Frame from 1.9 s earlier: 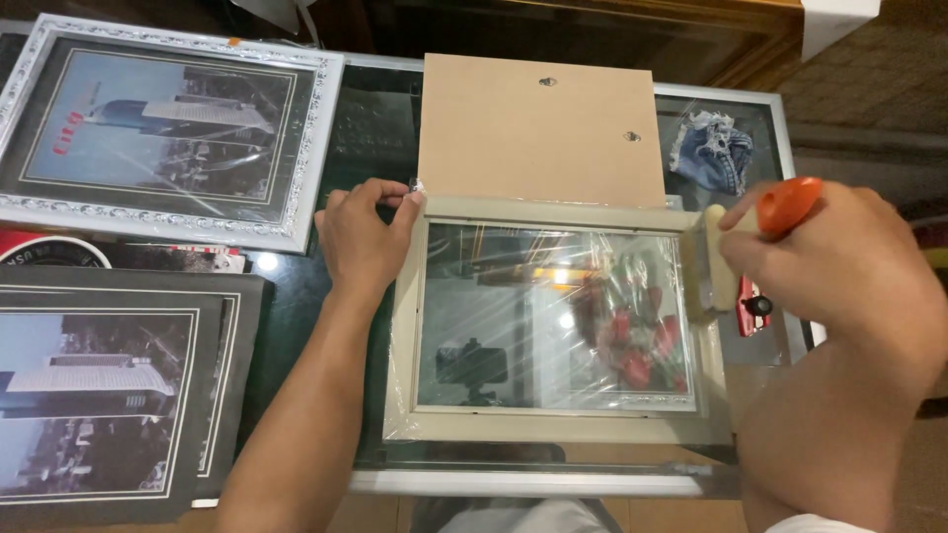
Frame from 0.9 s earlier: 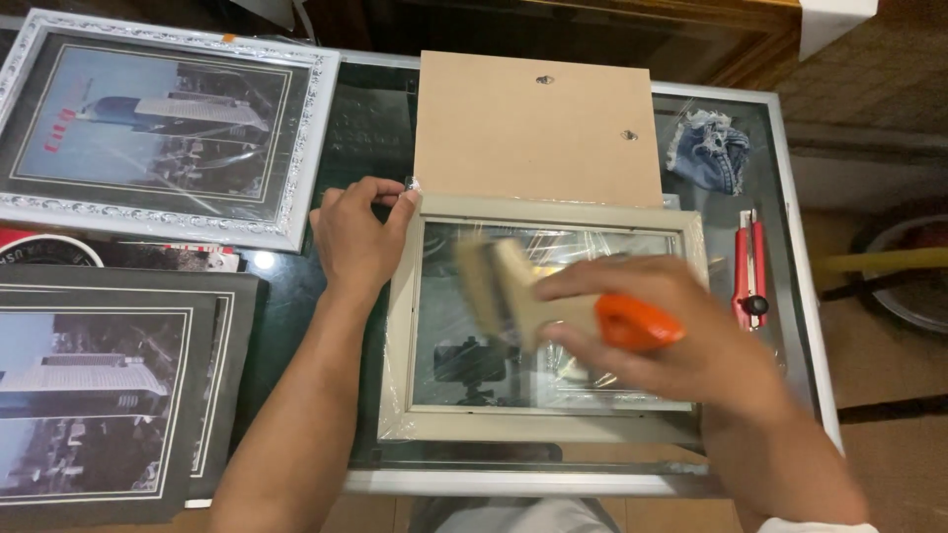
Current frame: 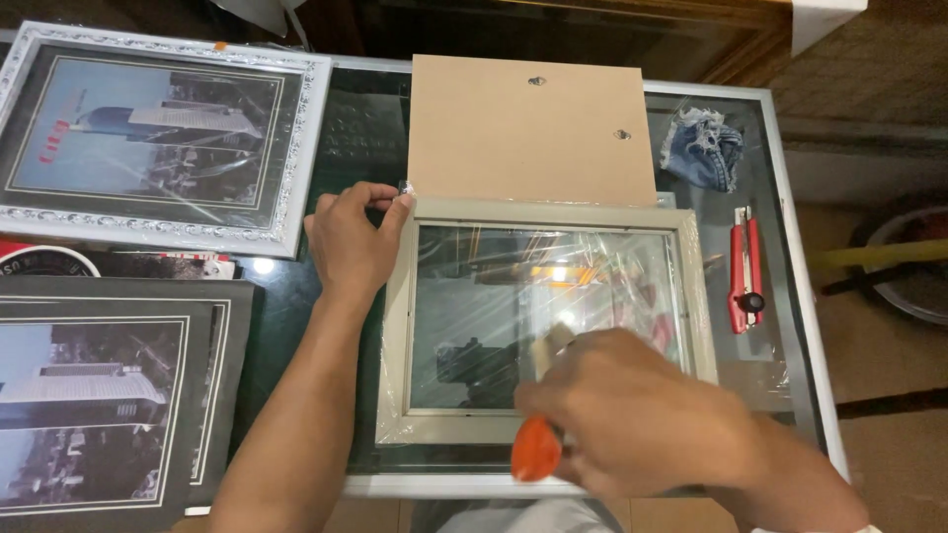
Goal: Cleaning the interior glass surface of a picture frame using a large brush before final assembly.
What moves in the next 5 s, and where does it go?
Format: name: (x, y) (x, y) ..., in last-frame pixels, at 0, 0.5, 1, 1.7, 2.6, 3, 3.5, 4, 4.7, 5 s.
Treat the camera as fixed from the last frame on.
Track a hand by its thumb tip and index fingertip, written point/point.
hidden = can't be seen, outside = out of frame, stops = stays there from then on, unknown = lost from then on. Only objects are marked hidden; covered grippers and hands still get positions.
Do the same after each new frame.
wide paintbrush with orange-tipped handle: (547, 385) (711, 265) (596, 425) (587, 419) (749, 216) (760, 454) (478, 363) (739, 298) (477, 242) (498, 387)
right hand: (577, 458)/(565, 433) (713, 253)/(705, 251) (569, 407)/(592, 407) (616, 463)/(617, 457) (767, 210)/(762, 210) (755, 434)/(758, 442) (490, 379)/(489, 380) (748, 310)/(741, 306) (469, 258)/(471, 246) (512, 393)/(506, 384)

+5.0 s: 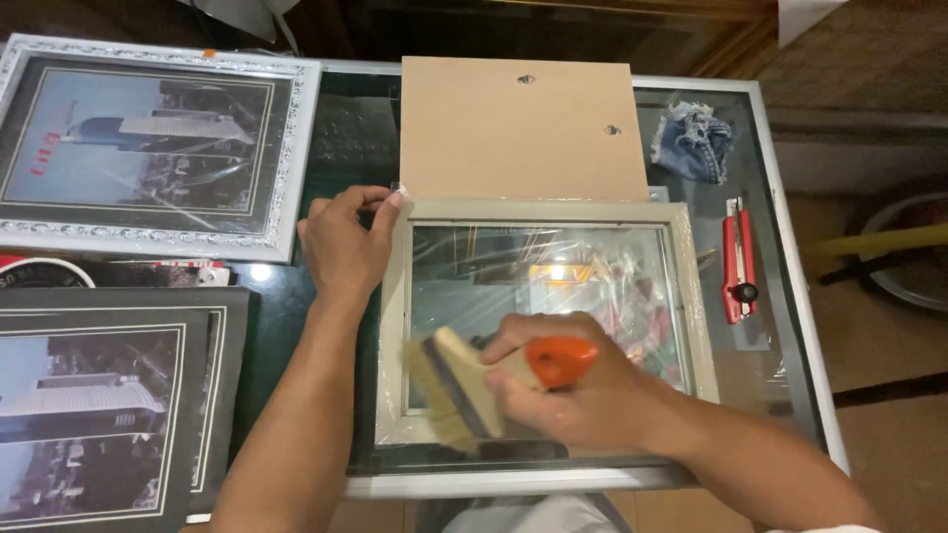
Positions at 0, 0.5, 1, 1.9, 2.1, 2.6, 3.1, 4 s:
wide paintbrush with orange-tipped handle: (492, 381) (655, 324) (610, 303) (749, 236) (690, 208) (610, 188) (739, 197) (722, 210)
left hand: (394, 203)/(385, 202) (387, 200)/(387, 205) (391, 203)/(388, 205) (389, 202)/(387, 203) (387, 204)/(387, 203) (402, 205)/(388, 195) (409, 206)/(395, 198) (413, 205)/(397, 198)
right hand: (506, 387)/(499, 378) (634, 302)/(653, 310) (629, 299)/(618, 288) (766, 219)/(759, 218) (693, 182)/(700, 212) (627, 169)/(620, 169) (698, 208)/(726, 153) (698, 222)/(697, 191)

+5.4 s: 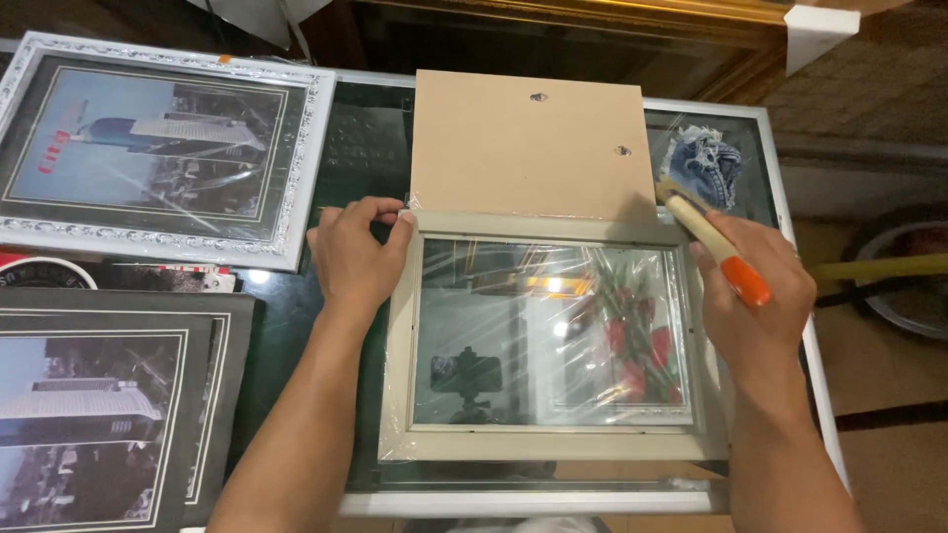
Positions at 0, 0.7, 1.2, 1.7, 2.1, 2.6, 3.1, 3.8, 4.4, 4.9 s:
wide paintbrush with orange-tipped handle: (708, 237) (741, 228) (651, 398) (597, 375) (575, 376) (398, 220) (329, 173) (400, 223) (374, 198) (607, 326)
left hand: (406, 219)/(399, 213) (407, 217)/(400, 212) (407, 217)/(400, 212) (427, 217)/(414, 200) (536, 430)/(537, 393) (415, 292)/(412, 265) (380, 213)/(352, 199) (439, 271)/(413, 226) (432, 246)/(405, 224) (510, 320)/(498, 299)
right hand: (696, 250)/(703, 222) (718, 244)/(730, 217) (642, 411)/(600, 394) (599, 385)/(583, 357) (588, 396)/(582, 331) (637, 305)/(647, 238) (643, 292)/(649, 236) (638, 294)/(642, 243) (636, 296)/(637, 245) (610, 338)/(607, 328)

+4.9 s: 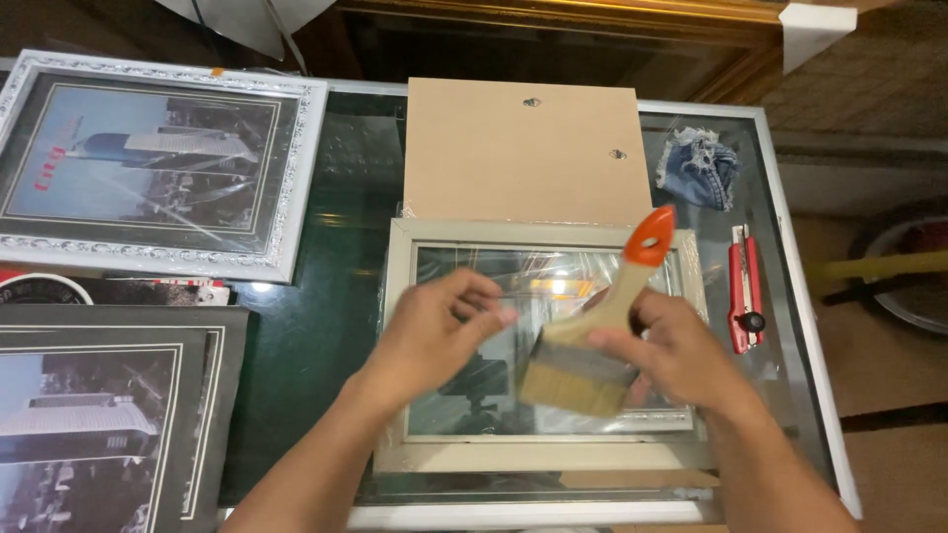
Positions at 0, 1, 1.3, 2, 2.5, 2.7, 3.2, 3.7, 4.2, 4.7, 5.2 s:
wide paintbrush with orange-tipped handle: (604, 326) (610, 368) (745, 236) (718, 276) (703, 414) (683, 287) (633, 489) (546, 402) (554, 326) (637, 278) (471, 472)
cream picture frame with glass in plastic wrap: (547, 341) (555, 330) (550, 325) (550, 324) (549, 329) (547, 333) (545, 334) (549, 333) (549, 330) (560, 324) (557, 325)
left hand: (506, 321)/(495, 301) (413, 260)/(391, 216) (407, 252)/(391, 211) (407, 251)/(388, 208) (412, 250)/(395, 205) (420, 246)/(398, 197) (424, 239)/(397, 209) (426, 237)/(400, 208) (424, 234)/(398, 206) (397, 225)/(401, 209) (414, 228)/(393, 199)
right hand: (607, 338)/(605, 327) (615, 380)/(597, 363) (709, 250)/(716, 232) (688, 286)/(696, 256) (677, 427)/(645, 411) (658, 291)/(663, 263) (616, 488)/(592, 470) (551, 401)/(530, 380) (550, 337)/(533, 311) (596, 286)/(603, 259) (483, 470)/(450, 436)

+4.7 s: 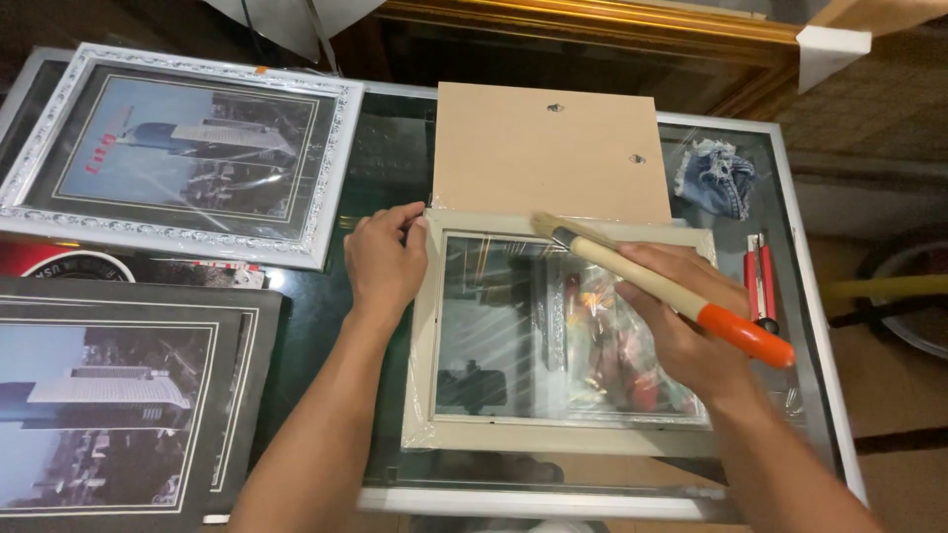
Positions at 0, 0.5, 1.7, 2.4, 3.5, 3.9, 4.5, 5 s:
wide paintbrush with orange-tipped handle: (649, 281) (489, 457) (572, 362) (598, 303) (490, 358) (468, 179) (519, 174) (600, 193)
left hand: (416, 227)/(421, 213) (432, 231)/(413, 203) (431, 231)/(418, 208) (425, 224)/(424, 205) (498, 394)/(486, 367) (479, 213)/(470, 192) (537, 220)/(530, 196) (609, 233)/(603, 214)
right hand: (609, 289)/(617, 263) (500, 456)/(471, 422) (546, 380)/(551, 331) (570, 308)/(584, 269) (654, 294)/(662, 246) (674, 256)/(665, 231) stops

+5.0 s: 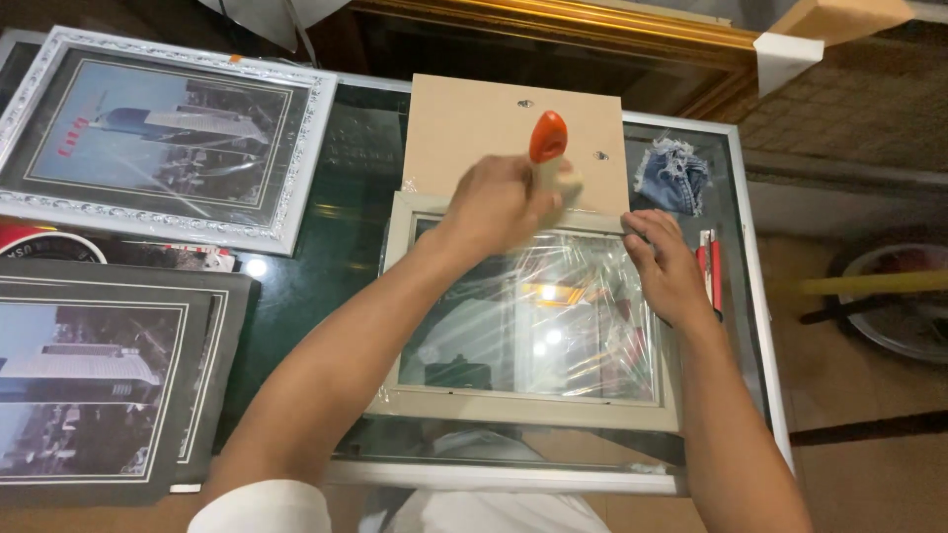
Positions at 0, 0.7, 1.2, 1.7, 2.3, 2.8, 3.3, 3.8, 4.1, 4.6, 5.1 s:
wide paintbrush with orange-tipped handle: (550, 178) (594, 178) (627, 174) (647, 239) (586, 224) (384, 173) (611, 282) (350, 264) (615, 360) (355, 356) (443, 151)
left hand: (558, 215)/(554, 198) (604, 210)/(607, 190) (611, 191)/(615, 173) (660, 256)/(641, 238) (603, 226)/(599, 193) (433, 195)/(416, 147) (636, 293)/(621, 262) (400, 279)/(385, 216) (620, 372)/(625, 325) (368, 380)/(373, 351) (449, 178)/(433, 167)
right hand: (625, 241)/(623, 220) (671, 215)/(620, 197) (685, 225)/(640, 204) (738, 226)/(667, 187) (696, 220)/(699, 182) (678, 222)/(661, 189) (712, 225)/(665, 189) (695, 226)/(659, 192) (697, 227)/(660, 192) (685, 226)/(653, 200) (680, 224)/(656, 193)

